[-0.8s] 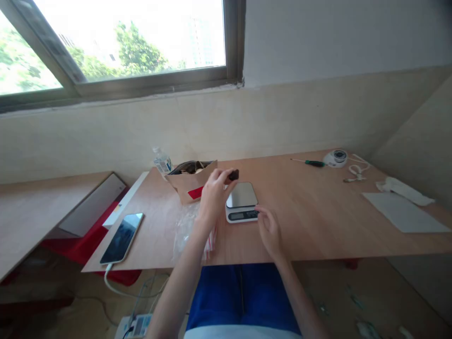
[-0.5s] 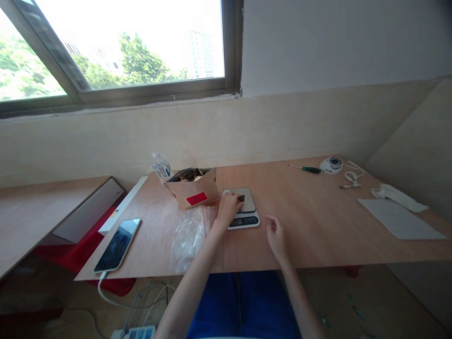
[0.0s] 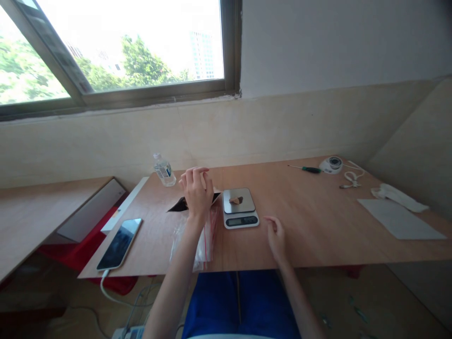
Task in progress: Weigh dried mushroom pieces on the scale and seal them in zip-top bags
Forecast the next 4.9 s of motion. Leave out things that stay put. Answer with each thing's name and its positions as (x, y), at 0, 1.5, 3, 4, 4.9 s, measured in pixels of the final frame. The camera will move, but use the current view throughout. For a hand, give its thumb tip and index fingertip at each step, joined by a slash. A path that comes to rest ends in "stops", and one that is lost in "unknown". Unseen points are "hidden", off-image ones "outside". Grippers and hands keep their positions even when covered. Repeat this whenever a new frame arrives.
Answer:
brown paper pouch: (194, 198) (202, 196) (201, 189) stops
pile of clear zip-top bags: (192, 243) (192, 243) (192, 243) (177, 243) (171, 247)
handful of pale dried mushroom pieces: hidden hidden (248, 204) (239, 203) (237, 203)
left hand: (206, 174)/(208, 171) (191, 208)/(193, 203) (189, 201)/(192, 198) (201, 236)/(199, 221) (205, 207)/(206, 201)
right hand: (271, 221)/(266, 218) (196, 212)/(213, 202) (243, 205)/(248, 199) (248, 195)/(249, 193) (267, 201)/(262, 200)

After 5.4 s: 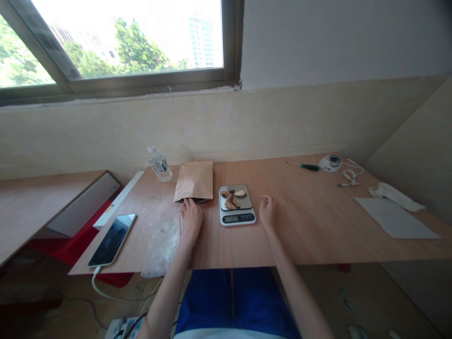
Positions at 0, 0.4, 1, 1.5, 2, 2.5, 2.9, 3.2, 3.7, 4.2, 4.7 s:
long dark dried mushroom piece: hidden hidden hidden hidden hidden hidden hidden hidden (216, 199) (248, 198) (241, 203)
left hand: (196, 205)/(193, 201) (193, 203)/(189, 202) (194, 202)/(185, 202) (192, 201)/(187, 203) (195, 198)/(184, 199) (193, 198)/(183, 199) (194, 198)/(182, 200) (192, 201)/(189, 200) (210, 198)/(206, 196) (218, 209)/(222, 204) (174, 228)/(178, 220)
right hand: (264, 199)/(260, 198) (265, 199)/(260, 198) (265, 199)/(260, 198) (264, 199)/(260, 198) (264, 199)/(260, 198) (264, 199)/(260, 199) (264, 199)/(260, 198) (264, 199)/(260, 199) (260, 199)/(254, 198) (250, 200)/(253, 199) (254, 203)/(254, 198)

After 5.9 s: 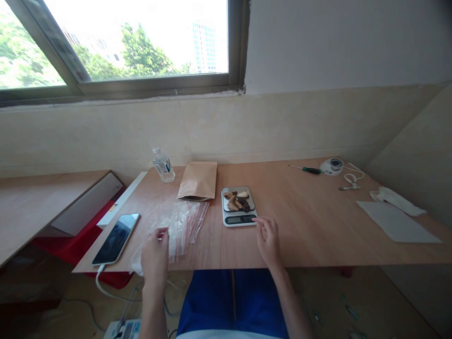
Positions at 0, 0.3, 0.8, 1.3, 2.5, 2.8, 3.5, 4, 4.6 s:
clear zip-top bag: (150, 252) (201, 212) (210, 211) (227, 210) (219, 216) (221, 220) (219, 224) stops
handful of pale dried mushroom pieces: (236, 202) (236, 202) (236, 202) (236, 202) (236, 202) (235, 202) (219, 222) (217, 223) (221, 224)
long dark dried mushroom piece: (244, 204) (244, 204) (244, 204) hidden (220, 217) (223, 224) hidden hidden hidden
left hand: (167, 230)/(169, 229) (210, 218)/(211, 206) (223, 227)/(227, 218) (207, 214)/(205, 217) (208, 216)/(210, 217) (208, 215)/(210, 217) (206, 217)/(207, 219) stops
right hand: (258, 224)/(252, 220) (208, 234)/(206, 221) (228, 219)/(217, 221) (249, 205)/(237, 208) (246, 199)/(239, 196) (233, 209)/(234, 201) (237, 196)/(232, 190) (228, 193)/(228, 189) (242, 196)/(240, 190)

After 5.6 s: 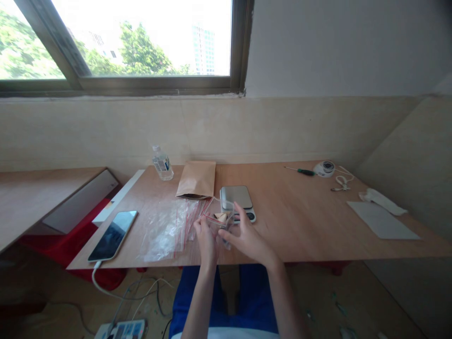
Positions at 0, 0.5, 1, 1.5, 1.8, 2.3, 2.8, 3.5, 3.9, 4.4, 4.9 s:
clear zip-top bag: (222, 224) (233, 221) (236, 224) (241, 230) (240, 228) (242, 229) (243, 229) (243, 229) (242, 230) stops
handful of pale dried mushroom pieces: (222, 218) (233, 220) (234, 222) (238, 228) (238, 226) (241, 228) (241, 228) (242, 228) (240, 231) (239, 233) (237, 236)
long dark dried mushroom piece: hidden (246, 230) (251, 235) (252, 237) (252, 235) (254, 235) (255, 234) (255, 234) (254, 236) (253, 236) (251, 237)
left hand: (206, 215)/(209, 217) (214, 213)/(213, 211) (217, 213)/(222, 216) (223, 217)/(225, 219) (221, 217)/(224, 218) (221, 217)/(222, 219) (227, 219)/(227, 219) (227, 220)/(226, 220) (231, 221)/(232, 222) stops
right hand: (223, 228)/(234, 201) (252, 209)/(238, 209) (259, 209)/(246, 211) (259, 219)/(256, 220) (263, 217)/(254, 216) (264, 217)/(261, 218) (263, 218)/(260, 217) (263, 218)/(261, 218) (259, 220)/(256, 220) (259, 221)/(257, 220) (253, 223)/(252, 221)

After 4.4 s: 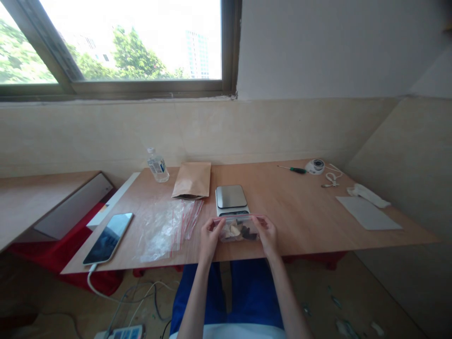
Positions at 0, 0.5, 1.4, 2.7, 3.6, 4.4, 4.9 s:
clear zip-top bag: (237, 229) (235, 230) (235, 234) (235, 234) (232, 234) stops
handful of pale dried mushroom pieces: (234, 230) (232, 233) (230, 236) (231, 237) (230, 238) (228, 239) (224, 241)
long dark dried mushroom piece: (248, 233) (245, 234) (244, 237) hidden hidden hidden (237, 241)
left hand: (224, 221)/(225, 220) (226, 222)/(226, 223) (227, 225)/(227, 225) (230, 225)/(232, 225) (230, 226)/(232, 225) (229, 225)/(230, 227) (219, 220)/(224, 230)
right hand: (253, 218)/(252, 218) (248, 220)/(247, 219) (245, 224)/(243, 223) (240, 226)/(236, 222) (236, 225)/(234, 224) (233, 224)/(231, 224) (236, 222)/(233, 224)

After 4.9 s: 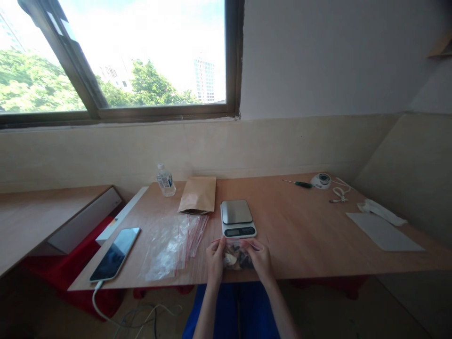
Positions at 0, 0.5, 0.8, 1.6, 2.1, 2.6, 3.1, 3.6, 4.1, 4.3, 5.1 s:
brown paper pouch: (198, 195) (198, 195) (199, 193) (210, 193) (208, 199) stops
clear zip-top bag: (237, 255) (250, 236) (276, 210) (275, 206) stops
handful of pale dried mushroom pieces: (230, 259) (253, 240) (273, 214) (273, 205) stops
long dark dried mushroom piece: (244, 260) (271, 242) (288, 216) (287, 210) stops
flat dark dried mushroom slice: hidden hidden hidden hidden hidden hidden hidden (214, 205) (236, 196) (236, 204) (236, 212)
left hand: (225, 237)/(230, 247) (212, 223)/(223, 230) (193, 215)/(192, 203) (200, 193)/(204, 190) (203, 199)/(207, 196) (205, 200)/(209, 197) (205, 199)/(209, 196) (205, 196)/(208, 193) (205, 193)/(208, 191) (205, 193)/(208, 191) (206, 197)/(209, 195)
right hand: (243, 239)/(239, 241) (278, 216)/(268, 228) (287, 192)/(287, 201) (209, 210)/(201, 204) (211, 206)/(207, 204) (213, 210)/(206, 205) (215, 212)/(208, 209) (221, 209)/(216, 210) (239, 202)/(240, 201) (239, 203)/(239, 204) (215, 211)/(206, 206)

